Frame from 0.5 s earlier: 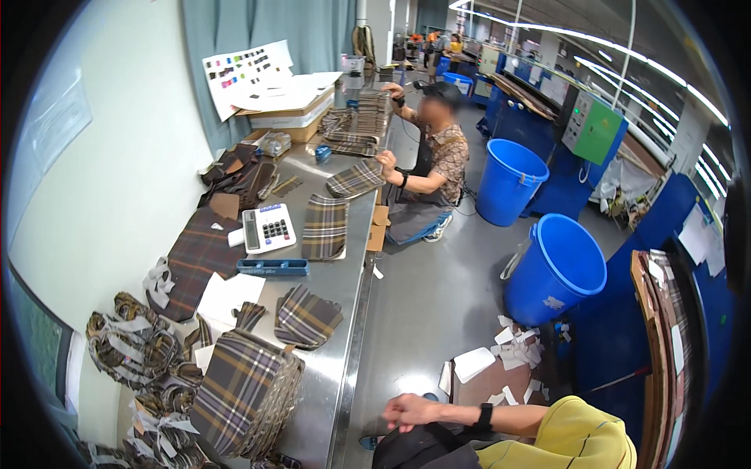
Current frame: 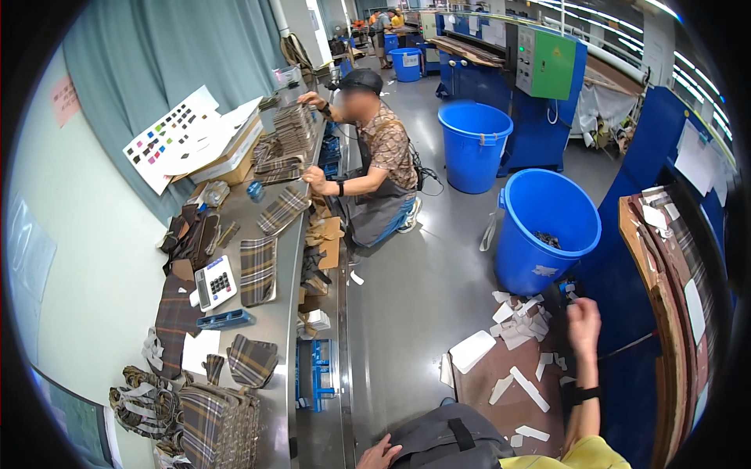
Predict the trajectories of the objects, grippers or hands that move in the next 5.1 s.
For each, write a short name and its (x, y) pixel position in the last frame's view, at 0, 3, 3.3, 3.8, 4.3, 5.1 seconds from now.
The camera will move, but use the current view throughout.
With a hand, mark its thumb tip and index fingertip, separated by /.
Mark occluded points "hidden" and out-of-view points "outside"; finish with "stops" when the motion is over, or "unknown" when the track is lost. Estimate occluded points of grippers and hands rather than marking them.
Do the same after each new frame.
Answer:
left hand: (398, 446)/(388, 433) (389, 287)/(385, 283) (349, 181)/(341, 184) (298, 112)/(286, 108) (291, 110)/(286, 109) (291, 115)/(286, 109)
right hand: (579, 310)/(583, 304) (608, 309)/(611, 303) (501, 295)/(502, 297) (442, 261)/(448, 267) (423, 261)/(430, 266) (418, 264)/(423, 268)

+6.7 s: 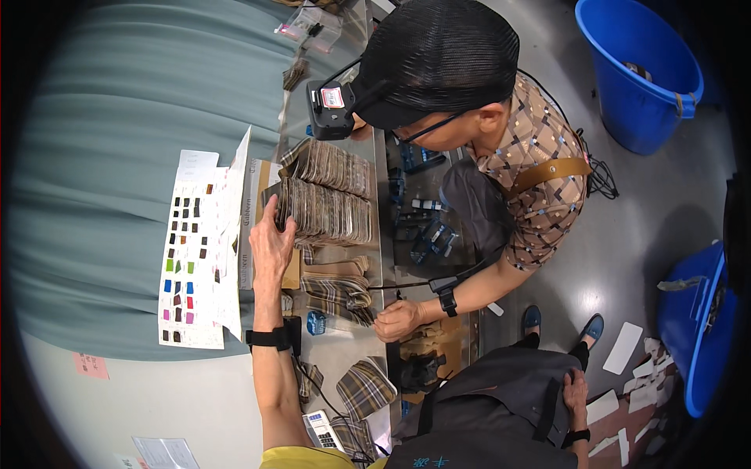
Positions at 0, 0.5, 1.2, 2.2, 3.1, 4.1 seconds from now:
left hand: (289, 218)/(272, 196) (285, 218)/(268, 197) (417, 304)/(408, 271) (533, 447)/(563, 433) unknown
right hand: (567, 376)/(573, 370) (566, 375)/(573, 368) (571, 378)/(577, 374) (575, 432)/(575, 432) (525, 462)/(523, 456) outside

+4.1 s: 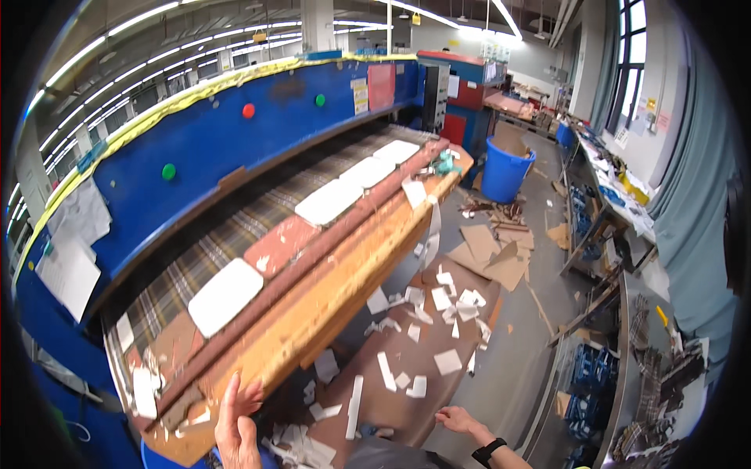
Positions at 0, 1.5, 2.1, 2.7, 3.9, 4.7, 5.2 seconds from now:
blue rounded rectangular cutting die: hidden (362, 56) (362, 56) (366, 56) (412, 130) (405, 138) (405, 142)
left hand: (253, 428)/(233, 381) (254, 381)/(258, 386) (275, 349)/(263, 359) (290, 338)/(281, 345) (373, 163)/(356, 159) (413, 157)/(390, 145) (414, 158)/(391, 145)
right hand: (435, 416)/(435, 415) (428, 124)/(427, 129) (378, 61)/(379, 55) (380, 61)/(379, 54) (416, 144)/(417, 138) (419, 131)/(419, 135) (418, 138)/(416, 139)

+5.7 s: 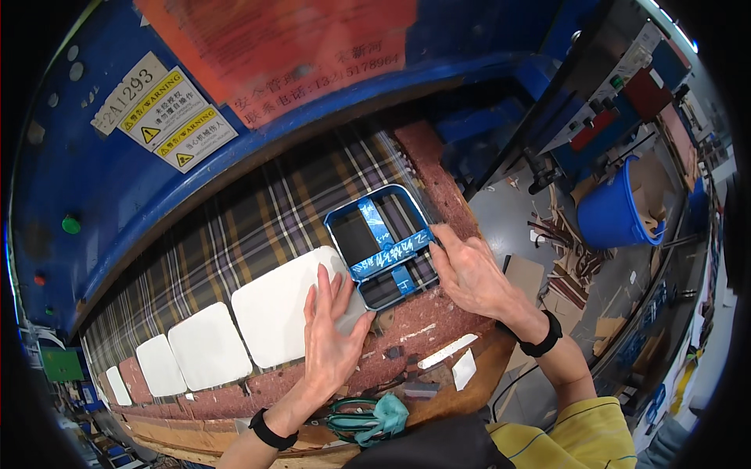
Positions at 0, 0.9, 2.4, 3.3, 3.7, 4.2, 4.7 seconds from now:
blue rounded rectangular cutting die: (383, 245) (383, 245) (385, 245) (387, 241) (387, 234) stops
left hand: (370, 316)/(319, 263) (370, 319)/(324, 268) (376, 320)/(350, 267) (376, 322)/(360, 278) (371, 329)/(359, 283) (374, 339)/(357, 289) (374, 343)/(356, 292)
right hand: (438, 251)/(440, 240) (437, 252)/(436, 239) (440, 258)/(436, 241) (438, 265)/(436, 239) (437, 269)/(436, 237) stops

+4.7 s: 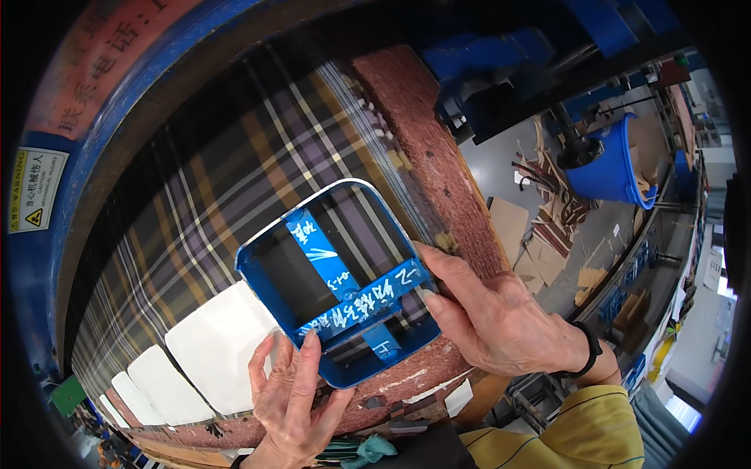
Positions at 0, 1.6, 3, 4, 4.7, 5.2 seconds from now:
blue rounded rectangular cutting die: (340, 281) (369, 252) (362, 269) stops
left hand: (345, 382)/(309, 334) (367, 344)/(320, 303) outside outside outside outside
right hand: (431, 310)/(427, 242) (455, 296)/(459, 286) outside (310, 431)/(308, 423) outside outside

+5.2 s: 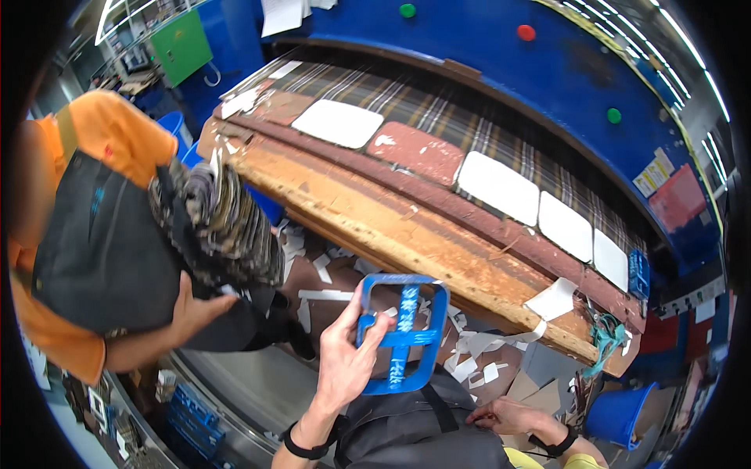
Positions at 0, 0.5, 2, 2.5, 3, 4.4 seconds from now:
blue notched cutting die with cross brace: (400, 334) (525, 287) (493, 216) stops
blue pen: hidden hidden hidden (529, 344) (699, 165) hidden
roll of pale tape: hidden hidden hidden (688, 120) (688, 120) (676, 190)
left hand: (386, 318)/(364, 283) (538, 265)/(536, 254) (499, 191)/(493, 177) (383, 193)/(386, 174) (356, 217)/(355, 207) (354, 202)/(344, 190)
right hand: (474, 421)/(467, 417) (484, 392)/(482, 382) (455, 361)/(453, 362) (536, 348)/(527, 361) (696, 164)/(695, 175) (680, 242)/(680, 232)

